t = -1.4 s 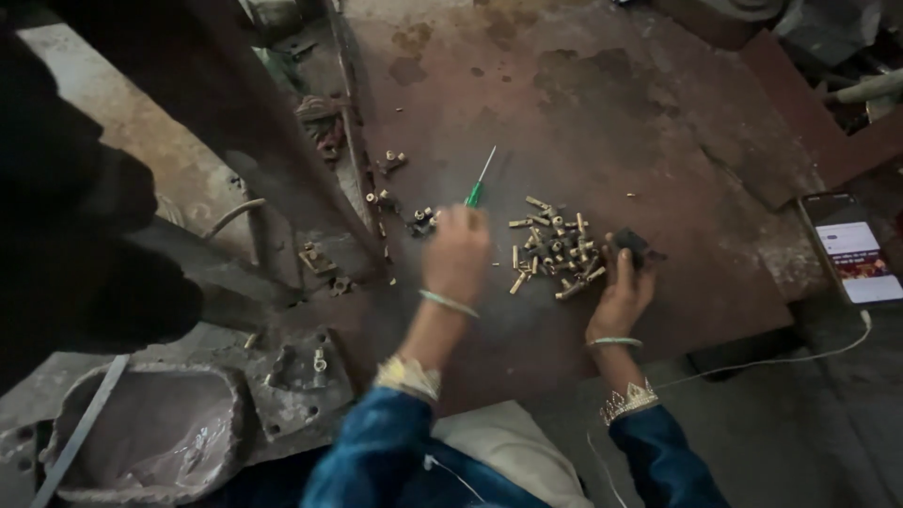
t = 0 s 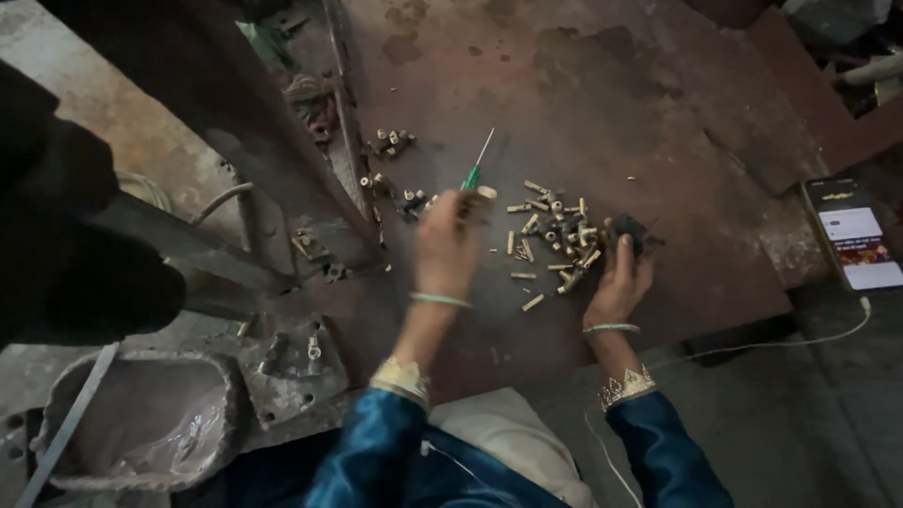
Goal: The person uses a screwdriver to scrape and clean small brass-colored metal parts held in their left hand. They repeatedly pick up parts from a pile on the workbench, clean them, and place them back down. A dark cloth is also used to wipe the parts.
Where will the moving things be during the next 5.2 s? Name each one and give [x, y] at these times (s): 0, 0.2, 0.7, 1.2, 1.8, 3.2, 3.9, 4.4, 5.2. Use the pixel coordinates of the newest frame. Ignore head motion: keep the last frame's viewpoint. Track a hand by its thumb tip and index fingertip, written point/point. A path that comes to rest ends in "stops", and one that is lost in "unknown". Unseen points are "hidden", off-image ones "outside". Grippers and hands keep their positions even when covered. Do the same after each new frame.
dark cloth: [629, 233] [631, 237] [630, 239] [615, 258] [596, 283] [611, 250] [605, 248] [606, 251] [612, 245]
left hand: [481, 212]/[476, 199] [489, 207]/[499, 192] [539, 217]/[535, 211] [545, 195]/[540, 185] [422, 192]/[414, 172] [564, 241]/[558, 228] [567, 225]/[558, 223] [563, 237]/[558, 229] [584, 260]/[580, 240]
right hand: [626, 242]/[629, 227] [626, 244]/[627, 231] [628, 245]/[631, 230] [533, 331]/[546, 299] [517, 320]/[587, 271] [545, 286]/[598, 261] [548, 290]/[597, 263] [543, 290]/[585, 265] [557, 287]/[589, 269]

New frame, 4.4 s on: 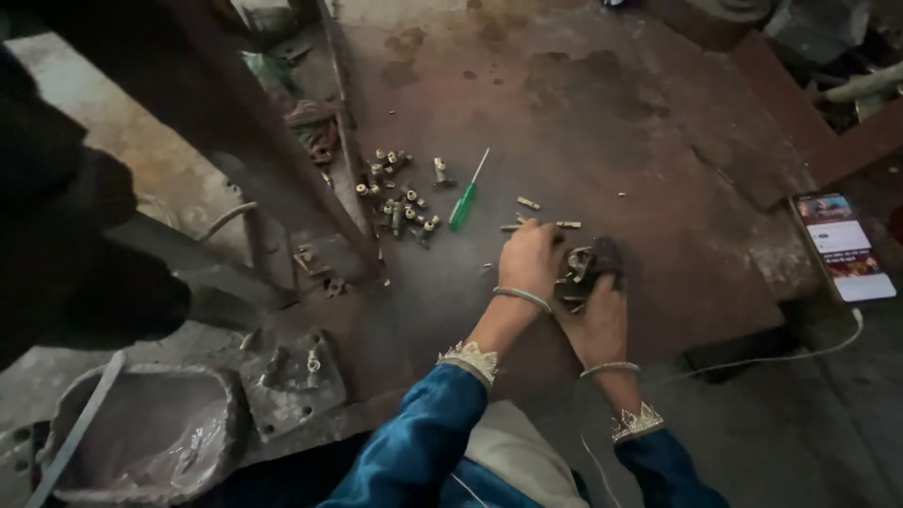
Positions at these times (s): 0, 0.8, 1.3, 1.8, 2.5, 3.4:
dark cloth: [604, 258] [610, 253] [612, 257] [612, 259] [618, 212] [620, 218]
green-handled screwdriver: [470, 190] [470, 190] [470, 190] [468, 192] [445, 173] [445, 173]
bunch of small brass pins: [536, 226] [536, 226] [536, 226] [536, 226] [561, 221] [567, 268]
handful of brass valve fittings: [578, 262] [574, 257] [571, 253] [405, 192] stops
left hand: [560, 245]/[555, 238] [582, 268]/[577, 248] [568, 260]/[571, 248] [480, 240]/[462, 195] [564, 258]/[534, 186] [596, 279]/[585, 211]
right hand: [542, 298]/[584, 273] [557, 296]/[588, 277] [547, 299]/[585, 277] [543, 295]/[601, 277] [563, 240]/[617, 210] [618, 239]/[609, 221]

